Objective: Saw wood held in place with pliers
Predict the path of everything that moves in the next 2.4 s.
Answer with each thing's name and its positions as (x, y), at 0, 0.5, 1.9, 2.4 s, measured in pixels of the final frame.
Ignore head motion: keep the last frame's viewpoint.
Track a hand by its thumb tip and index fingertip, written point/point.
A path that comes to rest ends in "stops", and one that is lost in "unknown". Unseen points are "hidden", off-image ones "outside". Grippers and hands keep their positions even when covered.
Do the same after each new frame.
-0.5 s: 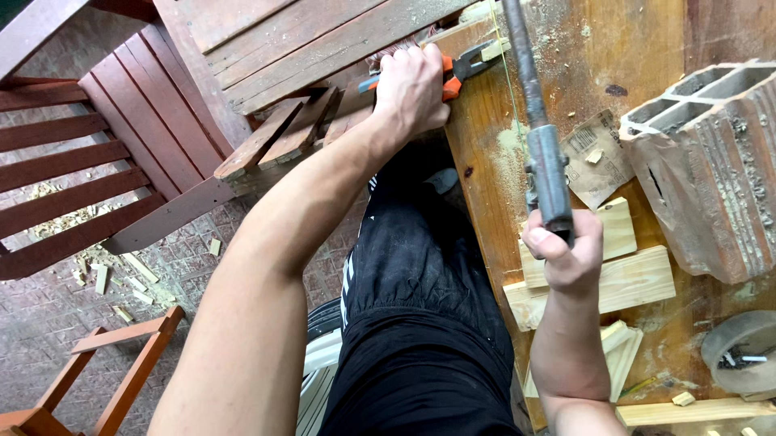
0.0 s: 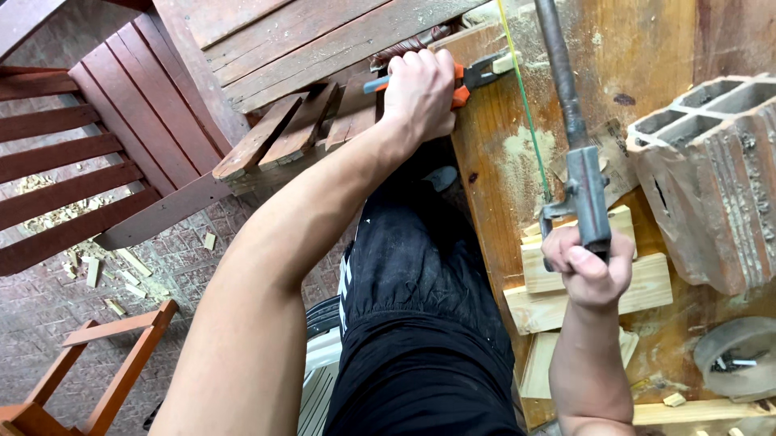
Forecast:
metal hacksaw: (572, 121) (568, 83) (521, 50) (513, 44)
orange-handled pliers: (453, 80) (436, 68) (432, 61) (428, 73)
left hand: (442, 104)/(434, 77) (419, 74)/(419, 65) (429, 80)/(417, 49) (421, 71)/(416, 72)
right hand: (572, 251)/(566, 265) (557, 210)/(569, 209) (510, 222)/(505, 235) (495, 178)/(497, 191)

